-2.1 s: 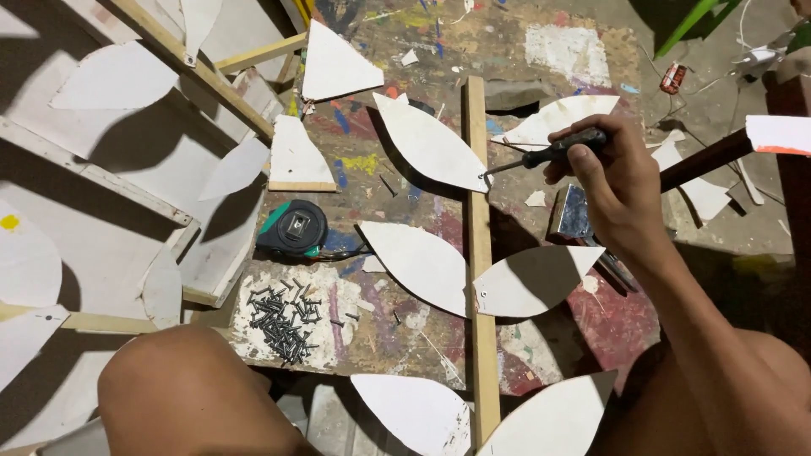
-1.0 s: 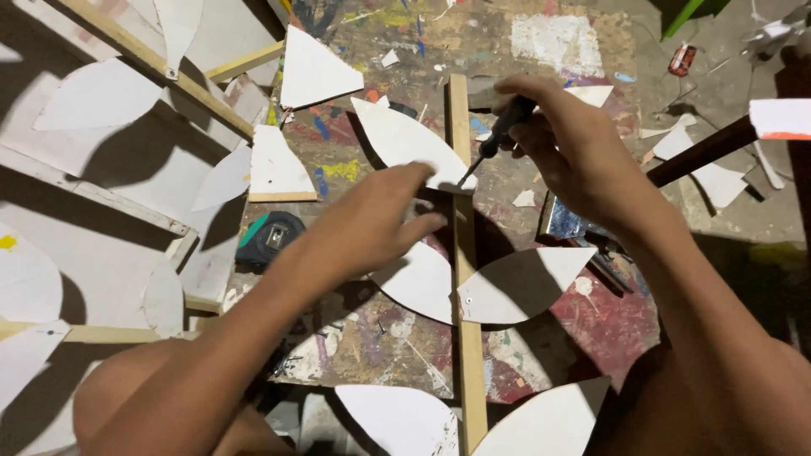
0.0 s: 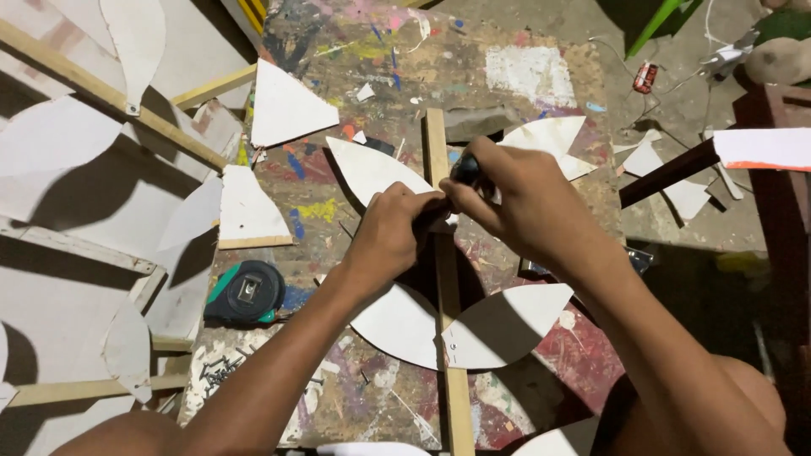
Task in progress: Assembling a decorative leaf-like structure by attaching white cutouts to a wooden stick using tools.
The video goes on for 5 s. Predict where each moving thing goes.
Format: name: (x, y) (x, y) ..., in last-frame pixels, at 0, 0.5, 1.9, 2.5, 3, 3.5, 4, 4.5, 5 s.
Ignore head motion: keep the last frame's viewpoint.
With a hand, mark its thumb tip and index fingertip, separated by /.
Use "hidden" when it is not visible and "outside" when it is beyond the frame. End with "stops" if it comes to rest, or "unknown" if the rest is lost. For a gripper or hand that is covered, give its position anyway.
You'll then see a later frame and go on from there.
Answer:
wooden stick with white leaves attached: (450, 323) (449, 320) (465, 310) stops
left hand: (440, 217)/(449, 212) (427, 223)/(423, 224) (424, 211)/(419, 186) (432, 209)/(427, 183) (431, 202)/(425, 173) (469, 155)/(459, 120) (471, 141)/(460, 102) (508, 182)/(499, 133) (486, 213)/(485, 181)
right hand: (449, 187)/(472, 183) (452, 105)/(482, 168) (383, 117)/(376, 95) (413, 111)/(387, 90) (405, 103)/(379, 86) (399, 124)/(377, 95) (408, 125)/(386, 95) (419, 124)/(398, 82) (411, 121)/(405, 66)

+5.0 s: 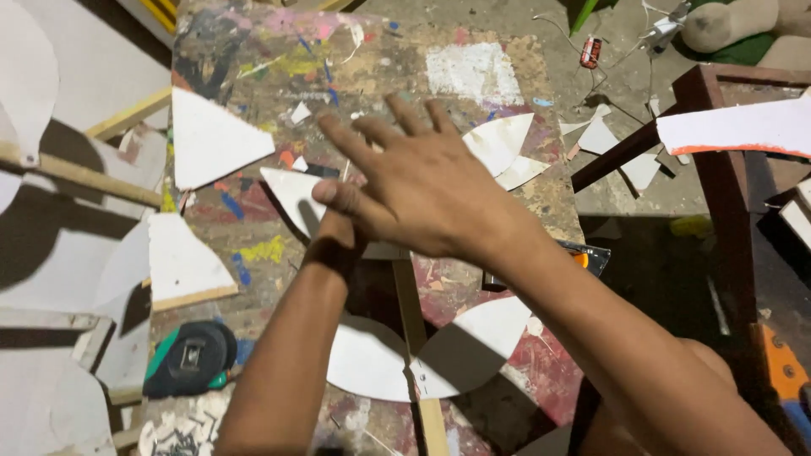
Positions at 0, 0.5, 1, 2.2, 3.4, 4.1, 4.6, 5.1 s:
black-handled screwdriver: hidden (451, 247) (528, 229) (515, 235) stops
wooden stick with white leaves attached: (417, 355) (417, 355) (405, 352) (385, 352) (378, 338) (382, 377) stops
white leaf-shaped cutout: (495, 143) (495, 143) (495, 143) (471, 169) (458, 178) (165, 242) (82, 244) (311, 297)
large dark sandpaper piece: (428, 145) (428, 145) (428, 145) (428, 145) (428, 145) (428, 145) (398, 149) (405, 283)
left hand: (435, 242)/(430, 207) (383, 367)/(380, 342) (464, 398)/(384, 346) (421, 427)/(404, 343) (415, 409)/(393, 333) (167, 272)/(175, 237) (80, 243)/(126, 263) (331, 294)/(309, 271)
right hand: (318, 192)/(316, 113) (444, 243)/(460, 227) (535, 243)/(536, 229) (492, 179)/(499, 148) (453, 199)/(455, 168) (360, 198)/(341, 178) (404, 158)/(400, 145) (410, 255)/(403, 241)

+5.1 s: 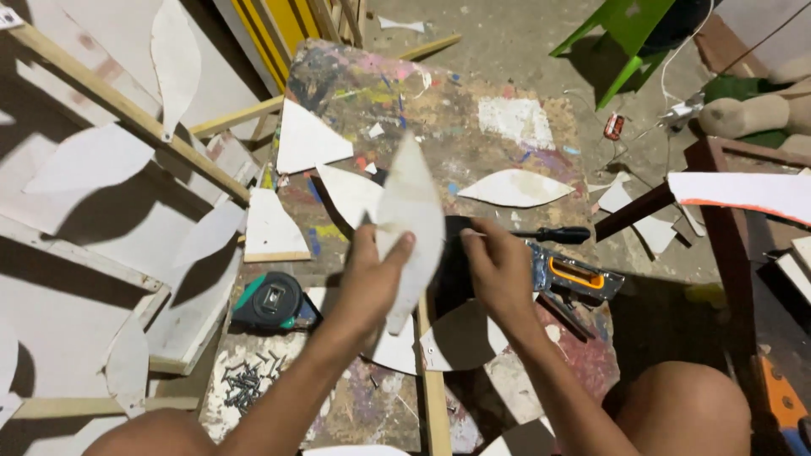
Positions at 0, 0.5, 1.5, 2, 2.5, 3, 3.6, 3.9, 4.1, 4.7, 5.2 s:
wooden stick with white leaves attached: (430, 348) (430, 348) (430, 348) (430, 348) (430, 348) (441, 330) (438, 301) (446, 269) (461, 257) (456, 277) (456, 277)
white leaf-shaped cutout: (409, 228) (462, 295) (486, 387) (490, 386) (493, 382) (485, 400) (510, 363) (500, 310) (488, 286) (382, 144) (466, 289)
large dark sandpaper piece: (456, 260) (503, 316) (526, 365) (535, 357) (532, 402) (620, 349) (655, 325) (625, 335) (597, 343) (508, 256) (508, 256)
small dark sandpaper piece: (379, 179) (379, 179) (379, 179) (379, 179) (379, 179) (379, 179) (379, 179) (379, 179) (379, 179) (433, 239) (506, 319)
left hand: (419, 233)/(393, 226) (453, 282)/(434, 272) (487, 362)/(493, 391) (488, 364)/(504, 399) (494, 366)/(497, 392) (472, 427)/(466, 410) (488, 380)/(483, 369) (465, 331)/(474, 322) (463, 302)/(486, 275) (381, 186)/(357, 153) (523, 355)/(494, 308)
right hand: (468, 230)/(461, 223) (523, 298)/(511, 266) (533, 392)/(523, 364) (542, 384)/(531, 355) (544, 403)/(527, 368) (634, 322)/(607, 307) (677, 311)/(660, 296) (647, 318)/(635, 307) (618, 333)/(612, 310) (583, 296)/(594, 263) (544, 353)/(525, 310)

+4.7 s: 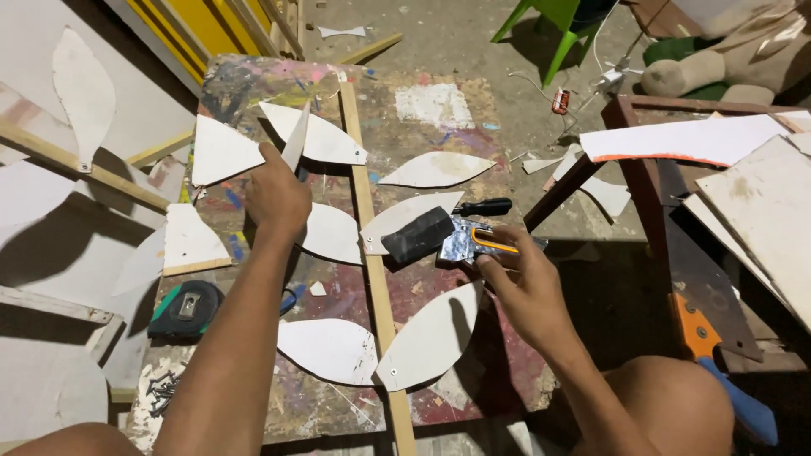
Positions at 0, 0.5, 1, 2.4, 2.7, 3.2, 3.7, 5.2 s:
white leaf-shaped cutout: (294, 146) (351, 266) (397, 271) (370, 333) (376, 332) (381, 334) (379, 332) (392, 326)
small dark sandpaper piece: (346, 233) (394, 289) (435, 300) (405, 293) (407, 284) (402, 293) (387, 313) (375, 333)
left hand: (301, 186)/(270, 158) (404, 319)/(388, 281) (399, 323)/(395, 290) (351, 365)/(370, 349) (346, 375)/(365, 353) (351, 382)/(366, 345) (351, 373)/(371, 346) (348, 377)/(365, 356)
right hand: (484, 260)/(495, 227) (425, 315)/(414, 278) (443, 297)/(433, 289) (423, 324)/(409, 293) (422, 305)/(408, 282) (419, 308)/(406, 287) (411, 325)/(396, 296) (414, 344)/(394, 319)

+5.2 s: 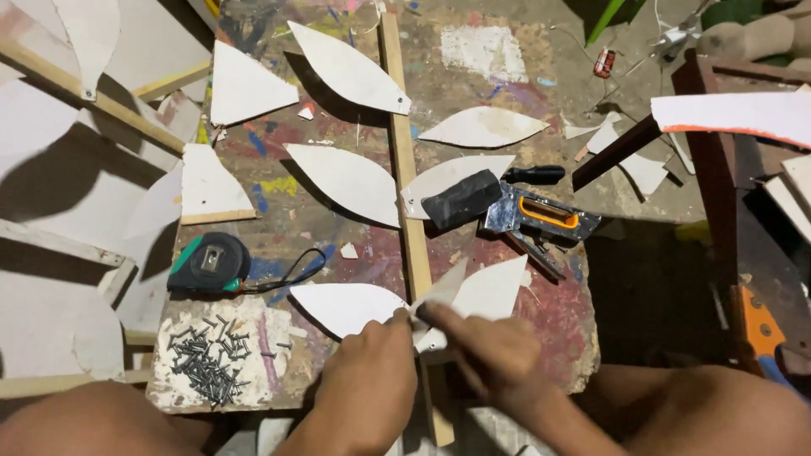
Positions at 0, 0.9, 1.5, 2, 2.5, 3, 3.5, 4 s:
white leaf-shaped cutout: (433, 301) (410, 303) (417, 308) (424, 311) (410, 322) (422, 314) (428, 315) (440, 304)
small dark sandpaper piece: (423, 312) (446, 241) (444, 247) (459, 255) (458, 256) (462, 263) (451, 285) (443, 303)
left hand: (386, 353)/(401, 331) (408, 336)/(403, 356) (405, 336)/(413, 341) (464, 376)/(385, 260) (426, 449)/(369, 246) (386, 368)/(404, 324) (401, 368)/(416, 319) (392, 360)/(417, 321)
right hand: (463, 325)/(444, 297) (452, 274)/(447, 245) (448, 275)/(439, 244) (469, 261)/(461, 239) (469, 266)/(461, 242) (471, 283)/(462, 256) (472, 300)/(458, 273) (469, 311)/(460, 281)

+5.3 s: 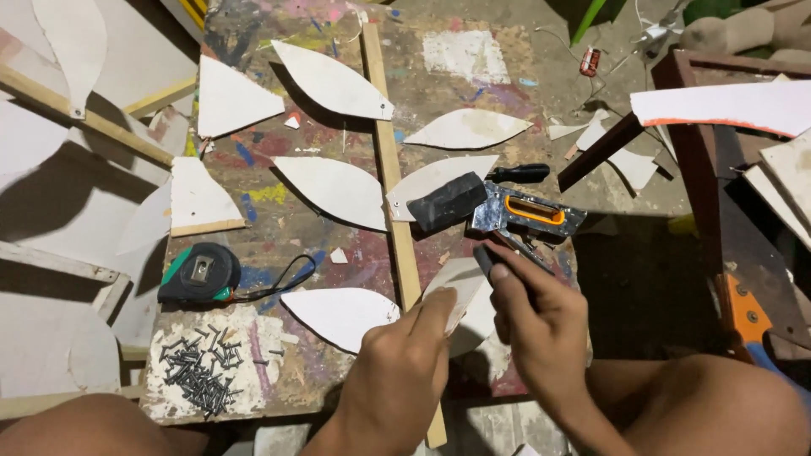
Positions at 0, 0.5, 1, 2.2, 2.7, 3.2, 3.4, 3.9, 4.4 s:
white leaf-shaped cutout: (454, 291) (466, 288) (463, 292) (459, 292) (447, 309) (441, 298) (409, 312) (371, 304) (407, 308)
small dark sandpaper piece: (484, 260) (492, 265) (489, 278) (474, 283) (470, 250) (455, 247) (448, 249) (465, 246) (466, 256)
left hand: (440, 335)/(453, 290) (455, 338)/(469, 289) (448, 344)/(476, 297) (454, 343)/(468, 310) (451, 332)/(450, 286) (428, 341)/(432, 299) (398, 341)/(402, 299) (351, 330)/(320, 283) (367, 345)/(403, 295)
right hand: (492, 286)/(479, 256) (501, 284)/(486, 259) (503, 297)/(489, 272) (492, 294)/(473, 272) (479, 267)/(467, 242) (468, 258)/(459, 237) (461, 259)/(449, 240) (473, 253)/(462, 240) (478, 259)/(465, 253)

